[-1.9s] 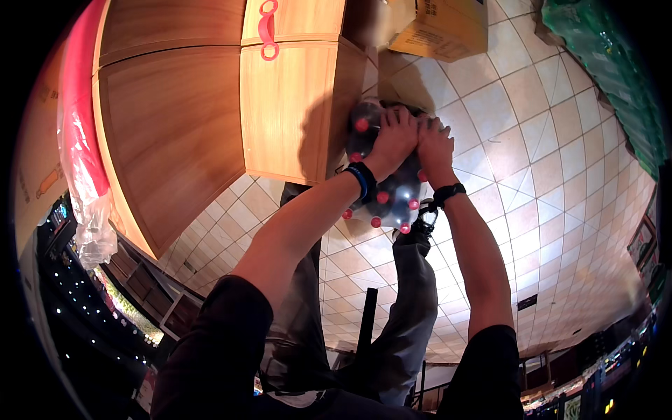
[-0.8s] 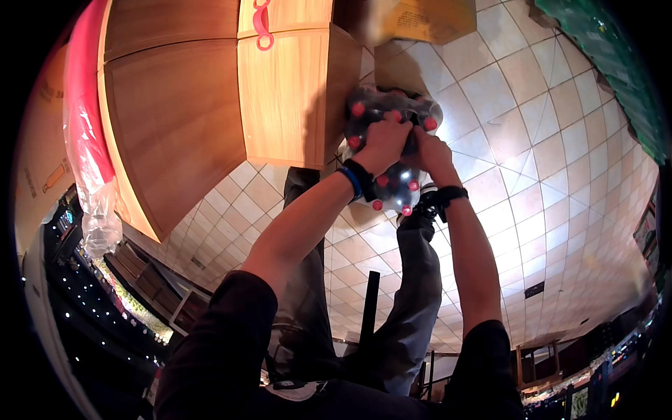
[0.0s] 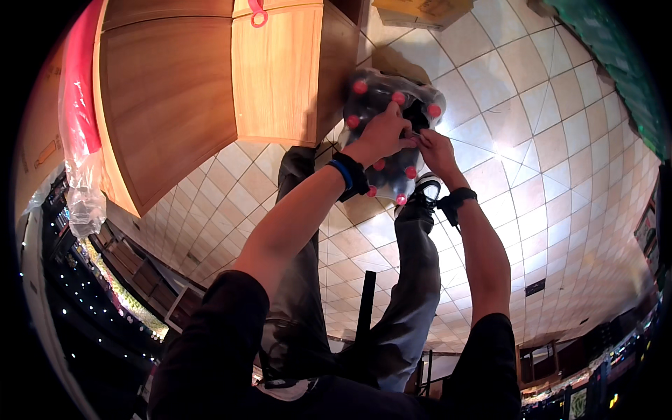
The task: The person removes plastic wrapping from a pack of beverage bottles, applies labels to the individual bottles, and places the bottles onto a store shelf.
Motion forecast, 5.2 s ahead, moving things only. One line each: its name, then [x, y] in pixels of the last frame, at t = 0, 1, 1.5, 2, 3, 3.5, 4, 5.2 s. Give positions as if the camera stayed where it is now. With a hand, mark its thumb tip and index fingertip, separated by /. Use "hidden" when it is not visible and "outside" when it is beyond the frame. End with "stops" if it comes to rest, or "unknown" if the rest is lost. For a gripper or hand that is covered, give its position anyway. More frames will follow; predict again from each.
shrink-wrapped pack of cola bottles: [393, 134] [400, 141] [395, 142] [391, 137] [393, 137] [395, 139] [397, 142] [438, 191]
left hand: [410, 147]/[404, 139] [399, 162]/[397, 154] [380, 150]/[378, 144] [404, 162]/[397, 151] [383, 179]/[384, 172] [381, 185]/[371, 188] [381, 189]/[376, 180] [397, 315]/[379, 310]
right hand: [414, 141]/[427, 144] [395, 172]/[405, 159] [421, 173]/[434, 181] [504, 278]/[511, 282] [380, 184]/[390, 171] [393, 190]/[397, 192] [419, 182]/[426, 195] [422, 255]/[458, 225]

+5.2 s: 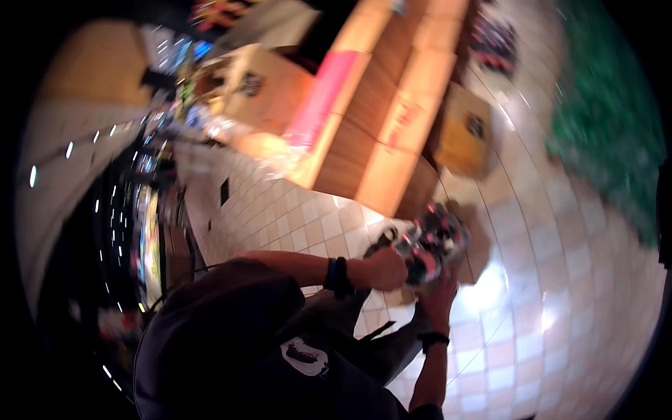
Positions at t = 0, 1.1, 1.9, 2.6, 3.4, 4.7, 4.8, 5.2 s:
shrink-wrapped pack of cola bottles: [433, 239] hidden [339, 214] stops
cola bottle with red label: [422, 265] [226, 135] [268, 111] [214, 107] stops
orange juice bottle: hidden [216, 109] [216, 109] [216, 109] [226, 112] [244, 112] [242, 111] [254, 113]
red plastic bottle connector: hidden [187, 100] [187, 100] [204, 109] [210, 107] [223, 107] stops
left hand: [394, 285]/[386, 279] [249, 242]/[254, 245] [222, 139]/[223, 139] [200, 112]/[202, 107] [204, 106]/[207, 101] [206, 105]/[209, 100] [203, 104]/[204, 99] [212, 116]/[214, 108]
right hand: [420, 288]/[443, 268] [215, 156]/[217, 139] [250, 120]/[253, 111] [194, 117]/[194, 110] [204, 107]/[207, 103] [207, 109]/[209, 105] stops

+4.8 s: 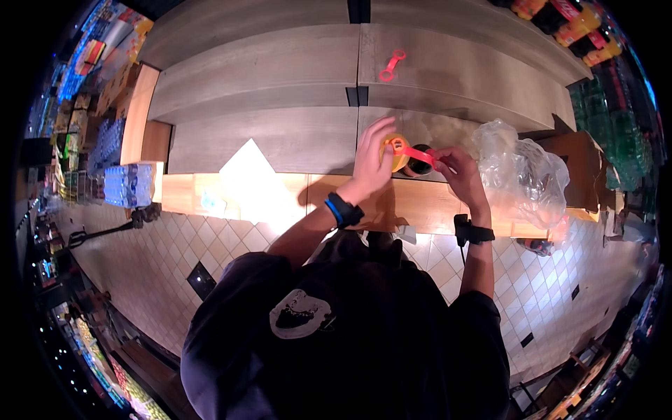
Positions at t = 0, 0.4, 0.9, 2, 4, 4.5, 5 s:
cola bottle with red label: [420, 160] [421, 164] [431, 166] [421, 159] [374, 147] stops
orange juice bottle: [395, 153] [376, 151] stops
red plastic bottle connector: [416, 153] [417, 151] [416, 155] [355, 136] stops
sheet of barcode labels: [252, 181] [252, 181] [252, 181] [252, 181] [269, 192] [259, 178] [259, 178]
left hand: [393, 148]/[398, 132] [421, 182]/[417, 158] [422, 157]/[425, 150] [389, 179]/[382, 154] [260, 188]/[241, 188] [251, 188]/[255, 186] [230, 197]/[251, 182]
right hand: [435, 164]/[434, 152] [429, 161]/[427, 150] [432, 168]/[428, 152] [408, 173]/[428, 139] [417, 213]/[419, 208] [292, 191]/[293, 177] [280, 180]/[274, 174]

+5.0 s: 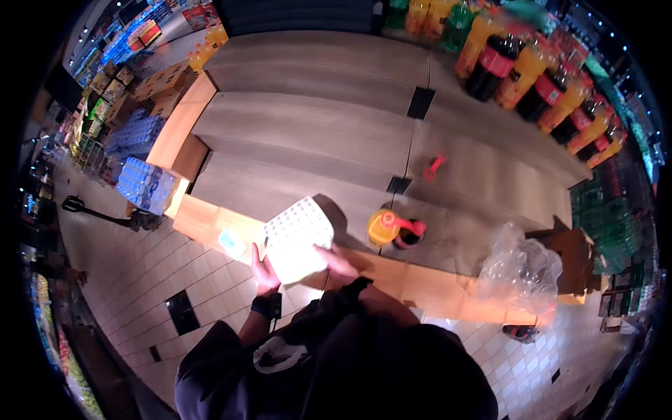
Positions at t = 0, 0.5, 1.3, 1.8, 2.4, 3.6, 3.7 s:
sheet of barcode labels: [298, 237] [296, 257] [274, 244] [260, 257] [291, 251] [271, 222] [271, 222]
small white barcode sticker: hidden hidden hidden [302, 249] [321, 241] [411, 254] [406, 238]
left hand: [260, 246]/[283, 237] [297, 272]/[297, 263] [301, 264]/[300, 262] [293, 253]/[293, 248] [297, 259]/[299, 254] [350, 232]/[354, 232] [382, 219]/[383, 214]
right hand: [317, 245]/[310, 237] [302, 252]/[299, 252] [306, 263]/[305, 257] [302, 256]/[302, 247] [320, 245]/[321, 239] [419, 261]/[417, 253] [415, 246]/[414, 238]

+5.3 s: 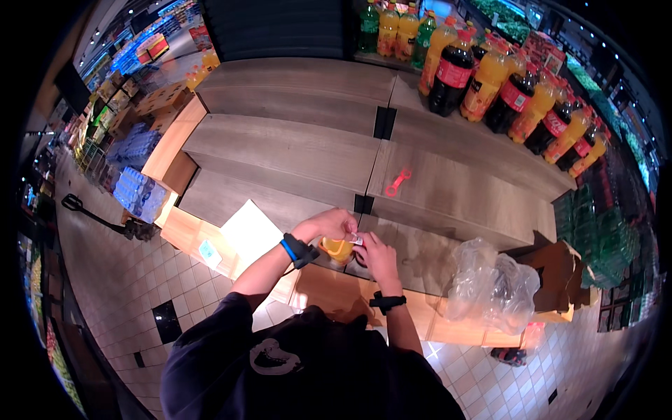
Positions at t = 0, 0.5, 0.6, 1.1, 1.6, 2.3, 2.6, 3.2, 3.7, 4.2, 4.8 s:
cola bottle with red label: [363, 254] [363, 254] [370, 252] [381, 227] [400, 66] [403, 55] [406, 53] [399, 46] stops
orange juice bottle: [337, 247] [337, 247] [337, 247] [344, 236] [360, 66] [379, 51] stops
red plastic bottle connector: [353, 238] [352, 242] [352, 242] [366, 213] [377, 21] [394, 20] [397, 21] [388, 20] [392, 16] stops
small white barcode sticker: [357, 239] [354, 242] [354, 242] [366, 214] hidden hidden hidden hidden hidden hidden hidden
left hand: [353, 241]/[352, 235] [308, 239]/[313, 213] [310, 256]/[315, 223] [352, 254]/[348, 228] [371, 78]/[355, 57] [392, 59]/[368, 41] [397, 61]/[369, 43] [389, 62]/[361, 47] [457, 43]/[459, 40] [454, 22]/[448, 19] [456, 28]/[447, 23]
right hand: [357, 247]/[362, 238] [366, 267]/[389, 238] [362, 274]/[383, 245] [362, 243]/[381, 226] [384, 87]/[410, 71] [387, 67]/[404, 55] [388, 67]/[399, 52] [401, 68]/[405, 61] [465, 43]/[471, 48] [462, 42]/[469, 47] [499, 47]/[504, 41]

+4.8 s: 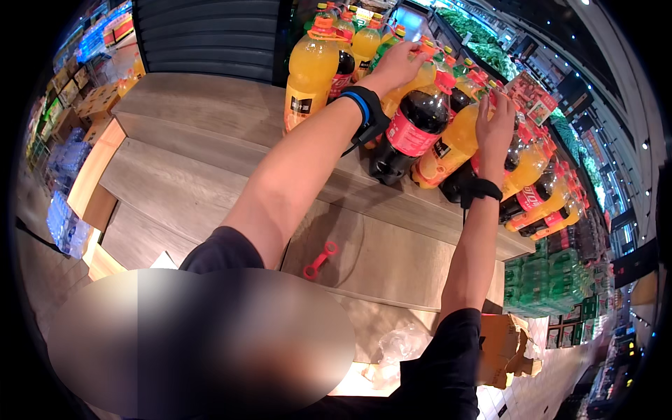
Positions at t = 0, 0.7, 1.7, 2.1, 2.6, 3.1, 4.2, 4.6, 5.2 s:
crumpled clear plastic wrap: [404, 344] [404, 344] [404, 344] [404, 344] [404, 344] [404, 344] [404, 344] [412, 360] [409, 371]
left hand: [428, 56]/[415, 47] [426, 59]/[417, 37] [383, 255]/[384, 255] [345, 263]/[349, 265] [319, 262]/[322, 263] [312, 258]/[317, 259] [206, 346]/[210, 350] [216, 362]/[219, 364] outside
right hand: [485, 96]/[495, 88] [480, 100]/[486, 95] [478, 84]/[475, 86] [474, 82]/[474, 83] [474, 84]/[475, 77] [478, 86]/[479, 84] [332, 380]/[331, 373] [443, 394]/[456, 391] [431, 403]/[444, 395]

